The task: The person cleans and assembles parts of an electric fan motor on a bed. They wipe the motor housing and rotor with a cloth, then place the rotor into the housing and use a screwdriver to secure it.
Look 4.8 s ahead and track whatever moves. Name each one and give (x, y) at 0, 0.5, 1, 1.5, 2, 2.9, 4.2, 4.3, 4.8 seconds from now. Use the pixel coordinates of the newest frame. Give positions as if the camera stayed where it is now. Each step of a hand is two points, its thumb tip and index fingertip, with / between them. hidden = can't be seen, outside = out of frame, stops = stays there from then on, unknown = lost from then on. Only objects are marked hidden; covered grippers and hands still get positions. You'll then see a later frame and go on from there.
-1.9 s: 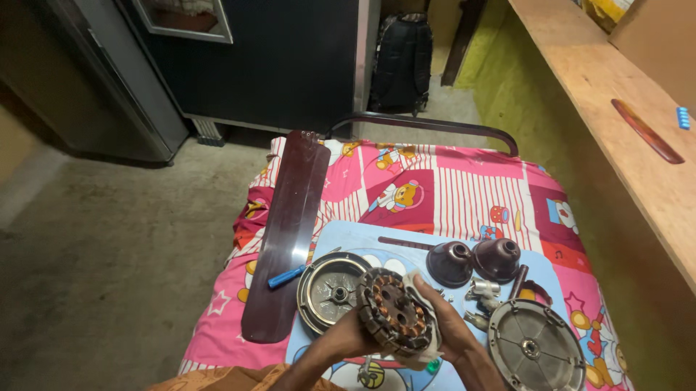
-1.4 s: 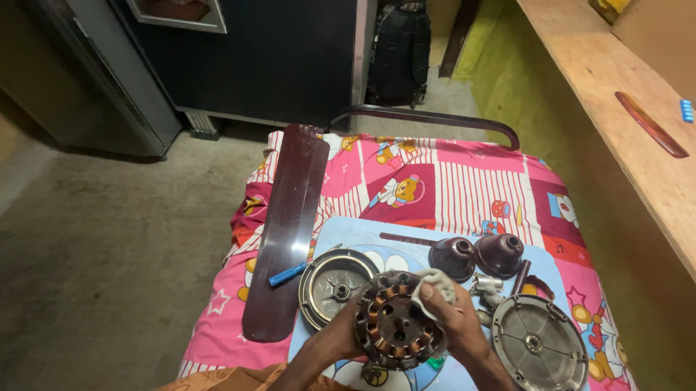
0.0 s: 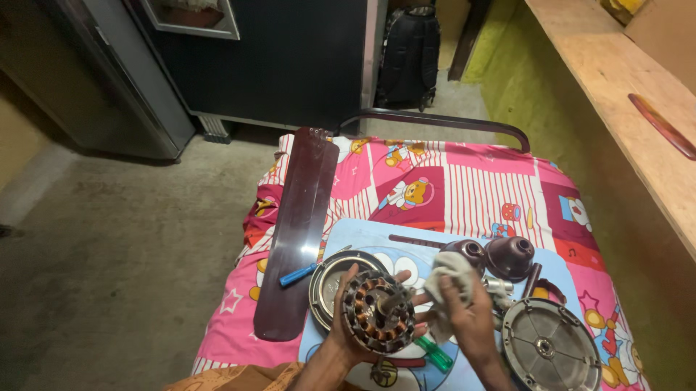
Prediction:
motor rotor with copper windings and shaft: (378, 312) (386, 321) (385, 313) (398, 310) (395, 305) (395, 302) (410, 318) (409, 318) (395, 302)
off-white cleaning cloth: (450, 282) (431, 302) (450, 318) (464, 309) stops
left hand: (350, 265)/(410, 275) (370, 272)/(416, 290) (379, 267)/(396, 296) (385, 277)/(383, 276) (384, 275)/(381, 275) (387, 280)/(380, 273) (399, 287)/(409, 297) (398, 284)/(408, 299) (382, 276)/(394, 286)
right hand: (445, 281)/(435, 268) (425, 298)/(421, 282) (451, 286)/(454, 272) (391, 317)/(407, 295) (396, 316)/(407, 293) (402, 315)/(416, 298) (439, 296)/(430, 292) (436, 291)/(425, 295) (437, 358)/(430, 330)

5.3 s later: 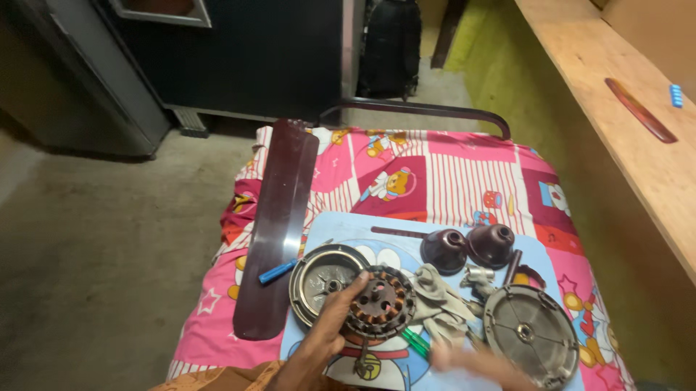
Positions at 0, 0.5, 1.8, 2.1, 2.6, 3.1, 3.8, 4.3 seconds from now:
motor rotor with copper windings and shaft: (378, 302) (394, 317) (367, 324) (380, 339) (392, 339) (395, 337) stops
left hand: (364, 275)/(379, 285) (384, 288)/(390, 298) (346, 290)/(379, 299) (365, 310)/(385, 314) (378, 319)/(383, 322) (375, 322)/(382, 332) (378, 323)/(386, 335) (383, 327)/(385, 333)
right hand: outside/(416, 353) (421, 285)/(399, 290) (375, 347)/(379, 329) (399, 325)/(397, 307) (400, 331)/(398, 318) (400, 330)/(404, 320) (407, 324)/(411, 317) (406, 327)/(411, 319)

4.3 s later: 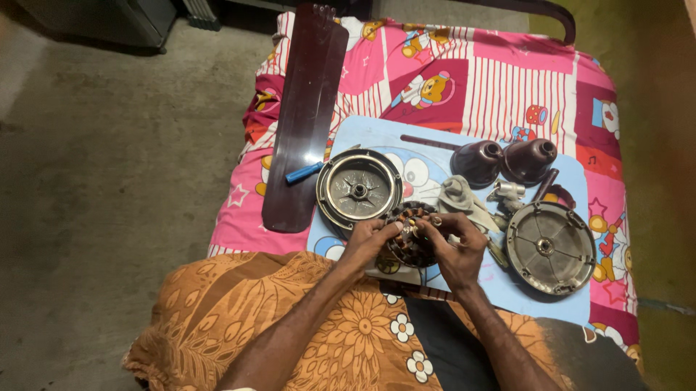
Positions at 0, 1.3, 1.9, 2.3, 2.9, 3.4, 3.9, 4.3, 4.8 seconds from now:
motor rotor with copper windings and shaft: (414, 234) (415, 231) (414, 233) (419, 234) (406, 235) (414, 222) (347, 177) (346, 182) (348, 183)
left hand: (399, 227)/(399, 233) (393, 217)/(397, 231) (398, 222)/(401, 230) (403, 224)/(406, 239) (390, 216)/(390, 236) (330, 185)/(335, 180) (329, 163)/(331, 173) (333, 171)/(327, 173) (332, 179)/(329, 172)
right hand: (423, 225)/(429, 219) (424, 225)/(423, 213) (422, 226)/(426, 216) (427, 222)/(437, 219) (419, 227)/(416, 218) (430, 213)/(430, 202) (353, 164)/(356, 156) (350, 171)/(353, 163) (351, 173)/(355, 165)

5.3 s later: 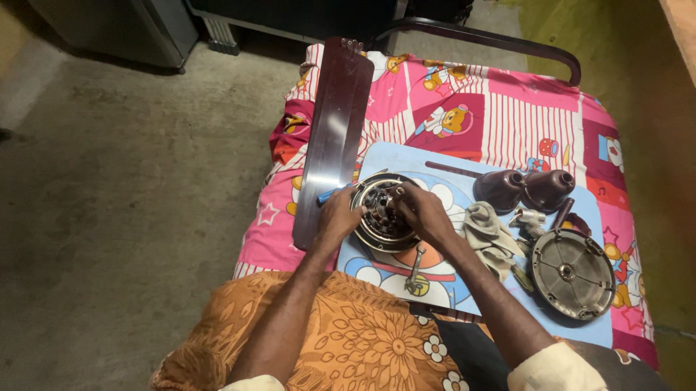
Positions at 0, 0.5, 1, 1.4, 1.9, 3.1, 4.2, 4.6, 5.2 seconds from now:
left hand: (366, 208)/(355, 188) (369, 208)/(355, 202) (361, 207)/(357, 198) (368, 209)/(359, 197) (361, 209)/(357, 196) (355, 216)/(355, 195) (365, 217)/(356, 197) (366, 215)/(356, 197) (359, 221)/(359, 197)
right hand: (396, 202)/(394, 191) (388, 200)/(407, 198) (408, 198)/(399, 186) (397, 193)/(400, 191) (400, 197)/(396, 198) (397, 201)/(394, 199) (400, 211)/(399, 202) (399, 203)/(390, 193) (399, 205)/(402, 204)

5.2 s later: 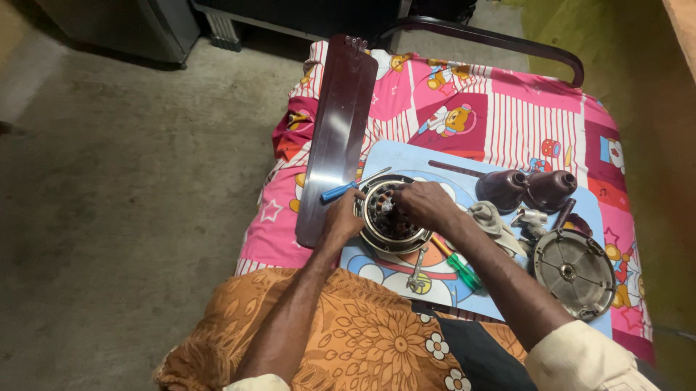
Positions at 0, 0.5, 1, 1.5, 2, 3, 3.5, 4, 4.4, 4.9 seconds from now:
right hand: (402, 204)/(405, 203) (402, 204)/(400, 202) (396, 210)/(403, 204) (404, 209)/(403, 204) (402, 204)/(411, 208) (400, 209)/(409, 210) (408, 207)/(421, 211) (406, 203)/(417, 212) (407, 208)/(394, 195) (396, 203)/(400, 192)

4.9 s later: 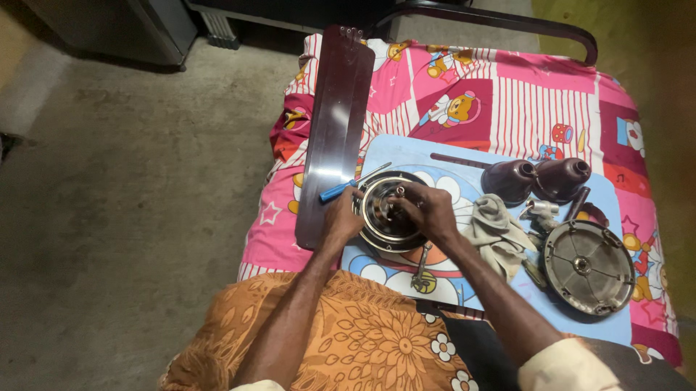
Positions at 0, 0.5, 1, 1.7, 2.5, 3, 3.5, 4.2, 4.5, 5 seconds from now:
motor rotor with copper windings and shaft: (394, 210) (395, 212) (398, 212) (398, 213) (399, 211) (399, 211) (394, 209) (391, 194) (346, 181) (343, 187)
left hand: (372, 214)/(358, 196) (358, 210)/(356, 187) (372, 218)/(359, 199) (372, 215)/(360, 195) (368, 214)/(357, 197) (402, 207)/(406, 198) (391, 204)/(398, 194) (380, 180)/(384, 179) (309, 166)/(319, 165) (319, 181)/(330, 174)
right hand: (394, 200)/(399, 188) (398, 209)/(388, 197) (390, 203)/(414, 195) (403, 211)/(395, 200) (430, 209)/(443, 190) (432, 227)/(441, 205) (431, 224)/(436, 211) stops

